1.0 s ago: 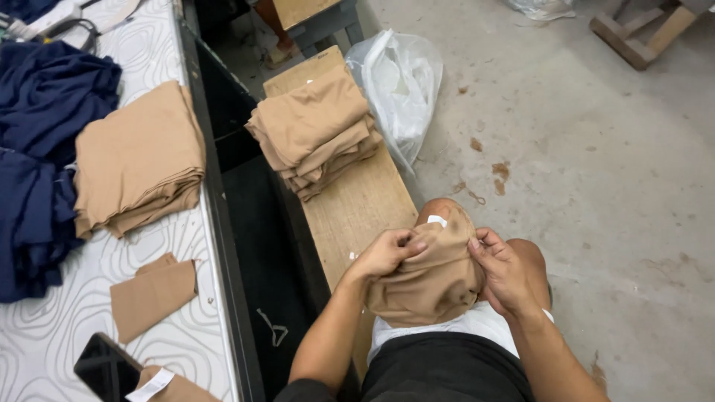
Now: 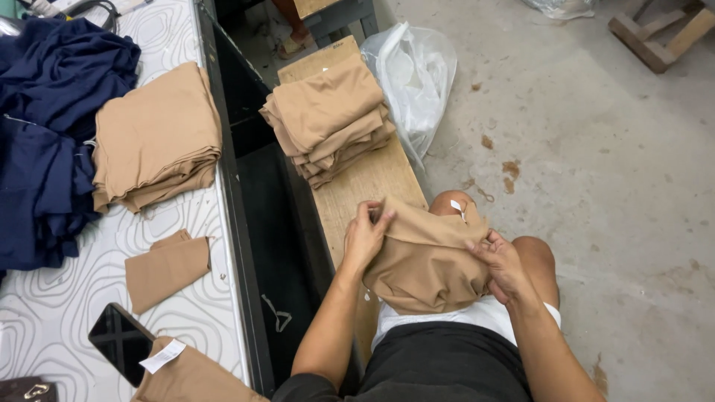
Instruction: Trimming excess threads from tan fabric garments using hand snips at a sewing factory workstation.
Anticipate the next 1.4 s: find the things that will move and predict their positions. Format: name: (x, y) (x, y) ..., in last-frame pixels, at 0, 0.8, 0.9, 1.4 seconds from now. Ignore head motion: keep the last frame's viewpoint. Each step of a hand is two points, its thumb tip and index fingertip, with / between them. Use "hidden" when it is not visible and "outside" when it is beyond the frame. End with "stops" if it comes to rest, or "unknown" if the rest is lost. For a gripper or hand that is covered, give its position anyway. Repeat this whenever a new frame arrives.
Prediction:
tan fabric garment: (427, 259) (440, 257) (440, 260) (448, 232)
small dark thread snips: hidden (380, 225) (374, 218) (353, 206)
left hand: (392, 213)/(380, 210) (398, 234)/(394, 220) (392, 222)/(388, 209) (371, 179)/(365, 169)
right hand: (468, 240)/(472, 232) (494, 235)/(503, 228) (498, 233)/(505, 226) (552, 190)/(550, 183)

